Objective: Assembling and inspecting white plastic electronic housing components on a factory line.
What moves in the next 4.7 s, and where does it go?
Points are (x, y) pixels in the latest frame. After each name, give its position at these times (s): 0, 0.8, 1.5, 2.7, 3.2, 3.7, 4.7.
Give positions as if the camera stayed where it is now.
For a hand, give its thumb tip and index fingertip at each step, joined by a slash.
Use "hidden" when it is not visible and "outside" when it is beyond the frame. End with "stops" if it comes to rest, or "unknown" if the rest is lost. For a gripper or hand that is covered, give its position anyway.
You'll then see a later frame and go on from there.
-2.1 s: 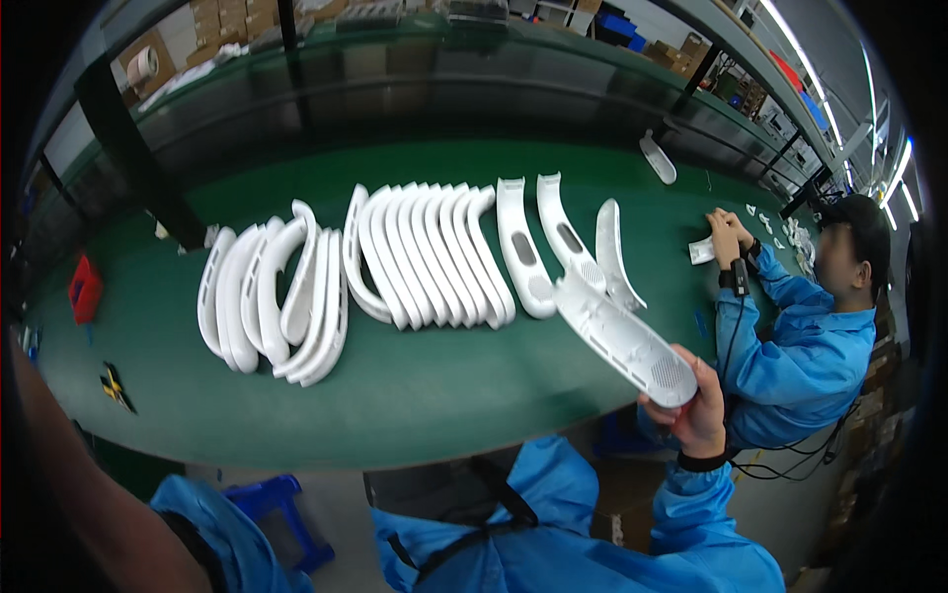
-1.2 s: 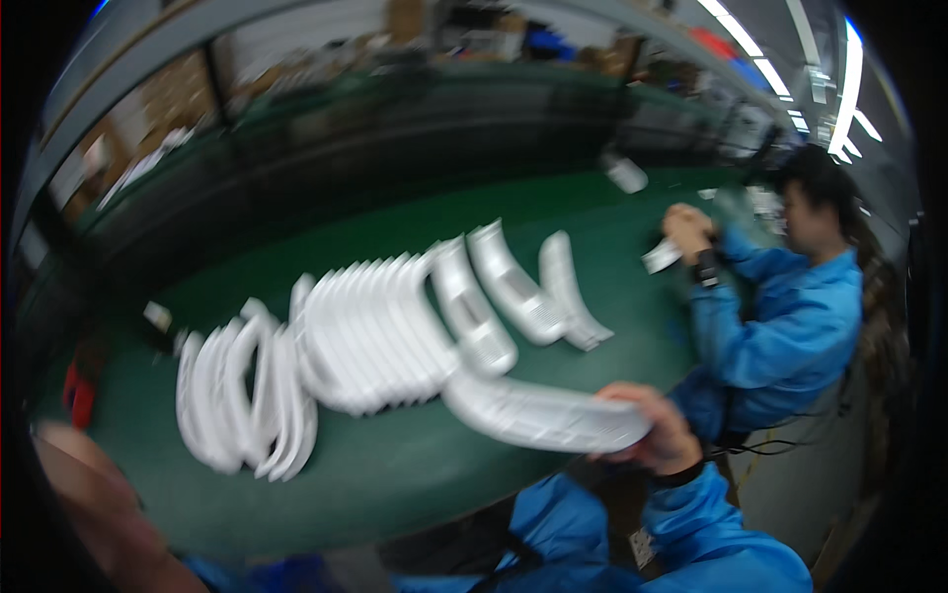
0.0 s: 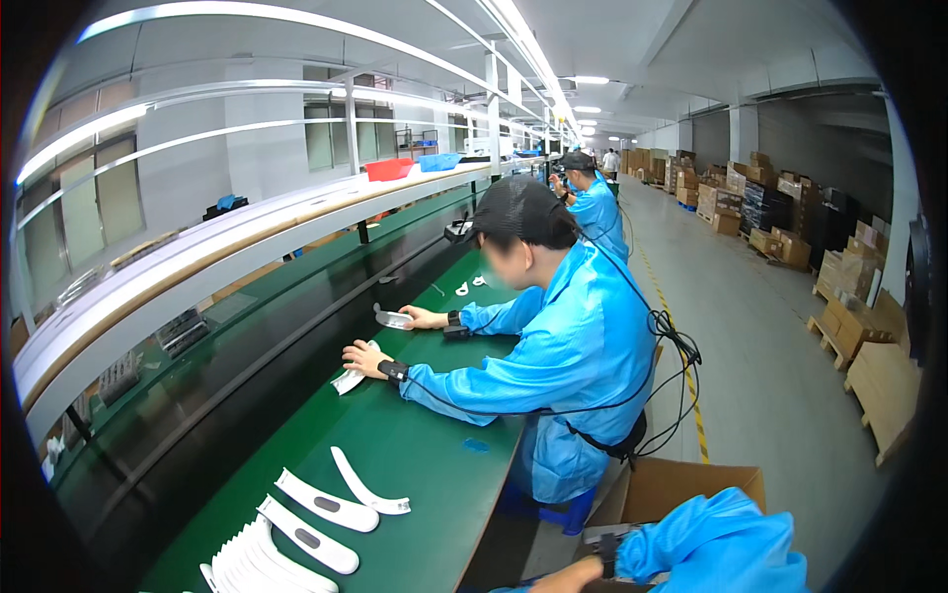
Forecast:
right hand: outside (629, 591)/(634, 592) outside (363, 589)/outside outside outside outside

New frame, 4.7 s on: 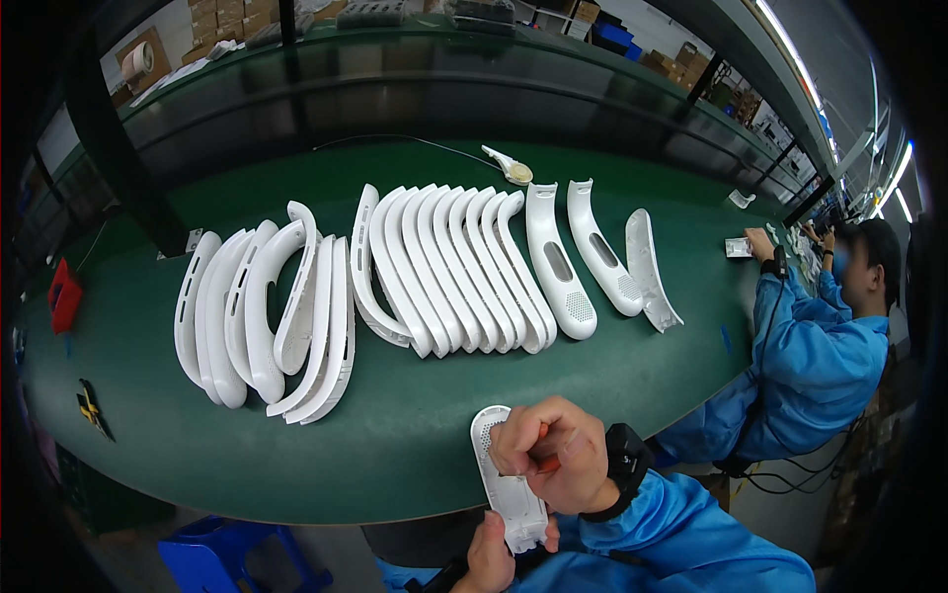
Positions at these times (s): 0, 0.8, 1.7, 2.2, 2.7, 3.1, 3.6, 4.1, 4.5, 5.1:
white curved housing with grille and oval window: (507, 483) (507, 483) (513, 482) (513, 482) (512, 483) (513, 484) (513, 484) (509, 483) (505, 481) (495, 452)
red-handled cutters: (541, 452) (538, 452) (553, 454) (548, 460) (548, 461) (551, 461) (554, 463) (553, 459) (548, 470) (562, 474)
left hand: (482, 510)/(542, 510) (481, 510)/(544, 514) (501, 512)/(548, 508) (499, 514)/(553, 514) (497, 515)/(550, 513) (498, 516)/(550, 515) (500, 518)/(552, 516) (501, 518)/(549, 517) (498, 518)/(541, 520) (484, 510)/(537, 501)
right hand: (575, 433)/(516, 443) (584, 436)/(522, 443) (586, 427)/(554, 420) (588, 442)/(549, 430) (604, 440)/(559, 429) (598, 439)/(556, 428) (608, 447)/(564, 429) (591, 457)/(551, 437) (551, 479)/(533, 452) (611, 454)/(540, 448)

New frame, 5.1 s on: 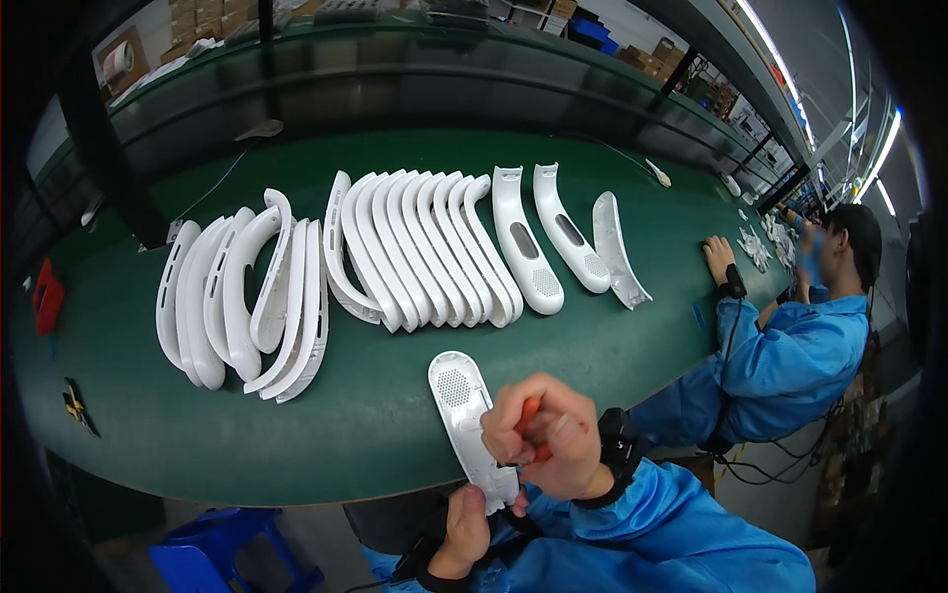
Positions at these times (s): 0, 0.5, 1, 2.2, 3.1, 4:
red-handled cutters: (533, 436) (519, 432) (513, 428) hidden (522, 449) (541, 441)
left hand: (463, 486)/(516, 478) (464, 485)/(517, 482) (466, 487)/(515, 483) (457, 480)/(514, 471) (467, 488)/(500, 457) (464, 480)/(515, 479)
right hand: (579, 411)/(511, 413) (543, 419)/(485, 428) (539, 433)/(495, 443) unknown

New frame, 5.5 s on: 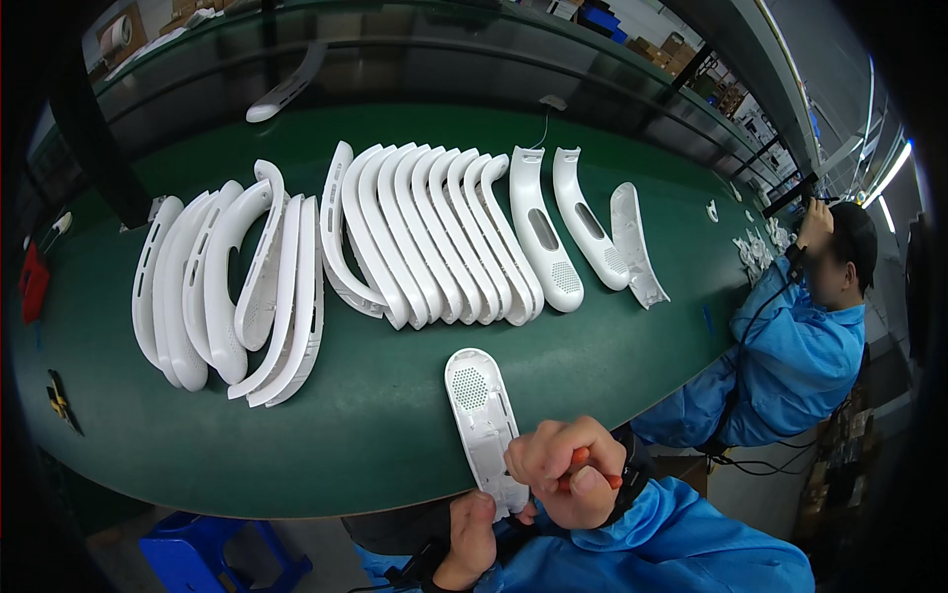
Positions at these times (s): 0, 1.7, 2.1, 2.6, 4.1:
white curved housing with grille and oval window: (487, 431) (607, 477) (622, 465) (651, 461) (675, 486)
red-handled cutters: (575, 473) (589, 459) (590, 464) (607, 465) hidden
left hand: (473, 492)/(523, 491) (550, 544)/(543, 513) (545, 549)/(555, 499) (554, 553)/(565, 512) (518, 480)/(524, 470)
right hand: (585, 475)/(553, 470) (588, 476)/(506, 449) (582, 489)/(511, 457) (593, 483)/(523, 456) (577, 450)/(524, 529)

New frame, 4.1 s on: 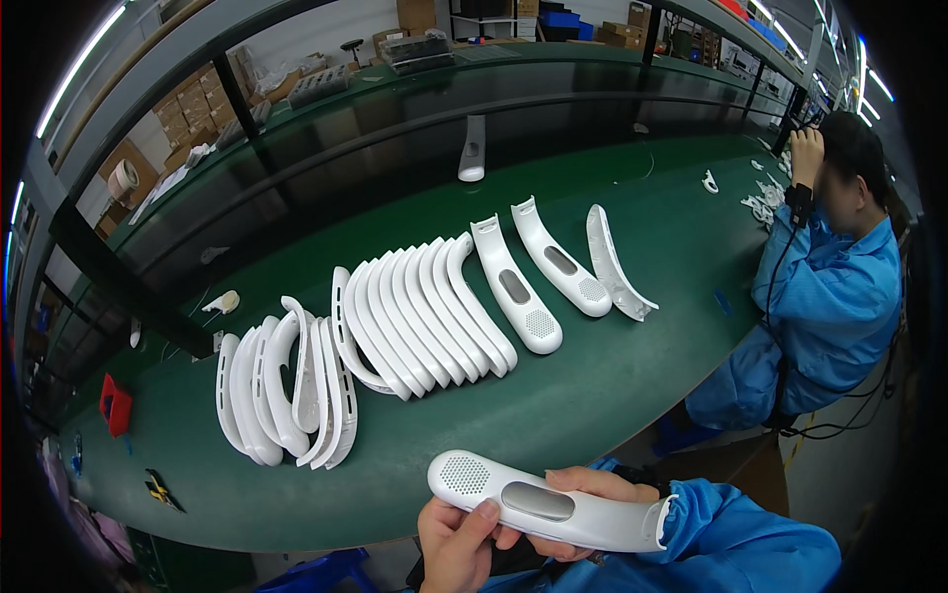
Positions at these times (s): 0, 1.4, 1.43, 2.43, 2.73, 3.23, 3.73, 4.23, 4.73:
white curved housing with grille and oval window: (545, 506) (501, 516) (502, 516) (585, 312) stops
red-handled cutters: hidden (566, 513) (566, 513) (557, 133) (583, 149) (590, 159) (602, 177) (629, 222) (513, 396)
white curved housing with grille: (472, 150) (472, 150) (472, 150) (472, 150) (472, 150) (538, 68) (609, 23) (483, 296) (461, 479)
left hand: (491, 500)/(500, 492) (512, 536)/(483, 495) (517, 536)/(483, 497) (429, 486)/(425, 476) (431, 486)/(426, 472) (436, 483)/(433, 471) (433, 480)/(429, 467) outside outside
right hand: (547, 473)/(507, 539) (523, 534)/(517, 500) (523, 534)/(517, 500) (554, 133)/(563, 125) (578, 153)/(594, 152) (596, 148)/(604, 149) (632, 104)/(637, 111) (574, 140)/(563, 188) (464, 388)/(461, 409)

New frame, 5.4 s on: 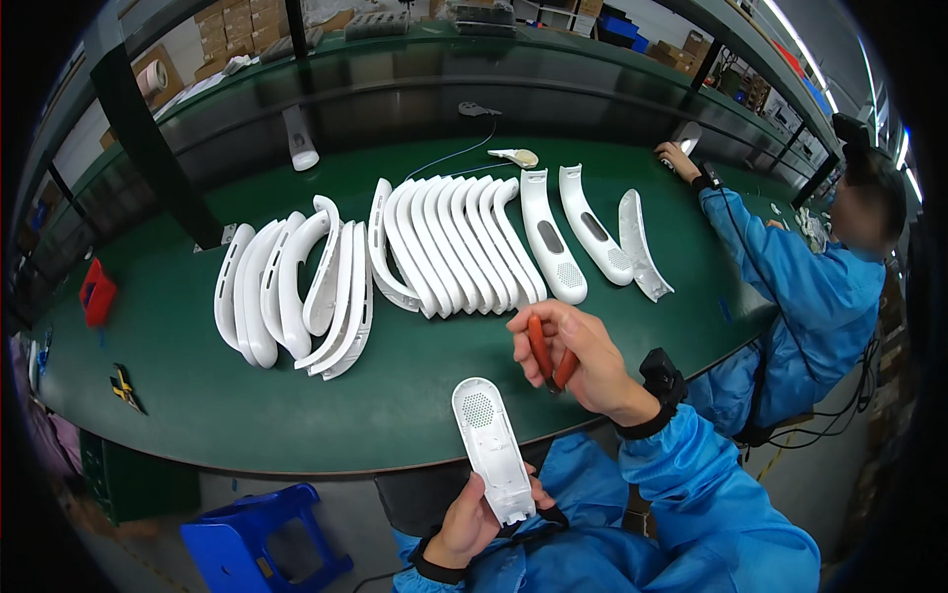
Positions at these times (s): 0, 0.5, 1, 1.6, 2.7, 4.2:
red-handled cutters: (551, 360) (522, 413) (506, 420) (510, 421) (498, 434) (523, 422)
left hand: (462, 468)/(532, 463) (469, 466)/(538, 466) (474, 467)/(536, 472) (475, 468)/(537, 472) (475, 468)/(535, 464) (487, 473)/(525, 452)
right hand: (558, 315)/(514, 333) (567, 375)/(503, 405) (543, 393)/(488, 416) (550, 397)/(495, 420) (526, 431)/(481, 434) (567, 410)/(527, 400)

